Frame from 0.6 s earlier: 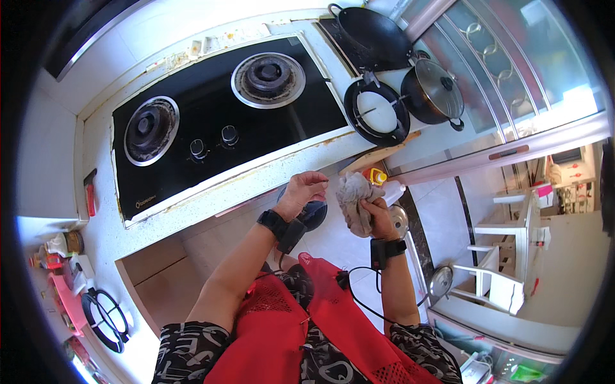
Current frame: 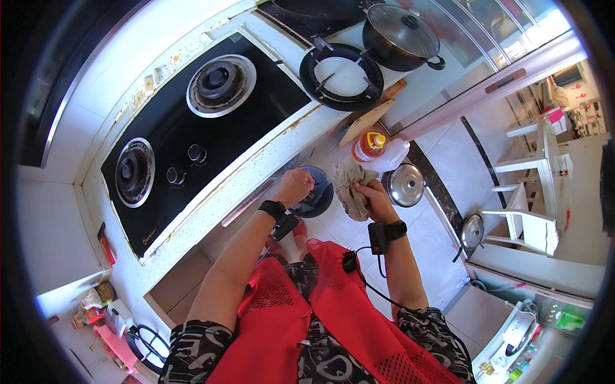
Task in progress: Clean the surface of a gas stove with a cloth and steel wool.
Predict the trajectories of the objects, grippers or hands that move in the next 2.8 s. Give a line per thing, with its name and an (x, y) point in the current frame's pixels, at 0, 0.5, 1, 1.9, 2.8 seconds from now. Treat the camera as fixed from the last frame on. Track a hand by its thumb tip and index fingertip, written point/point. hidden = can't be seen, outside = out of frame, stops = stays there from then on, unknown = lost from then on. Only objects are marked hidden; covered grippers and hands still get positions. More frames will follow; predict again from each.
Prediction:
crumpled grey cloth: (352, 187) (350, 185) (346, 179) (317, 157) (217, 135)
left hand: (311, 184)/(309, 183) (316, 185)/(317, 183) (321, 181)/(317, 180) (287, 177)/(284, 181) (134, 241)/(131, 240)
right hand: (355, 183)/(347, 182) (354, 180)/(347, 179) (349, 176)/(343, 173) (323, 147)/(318, 141) (244, 130)/(245, 118)

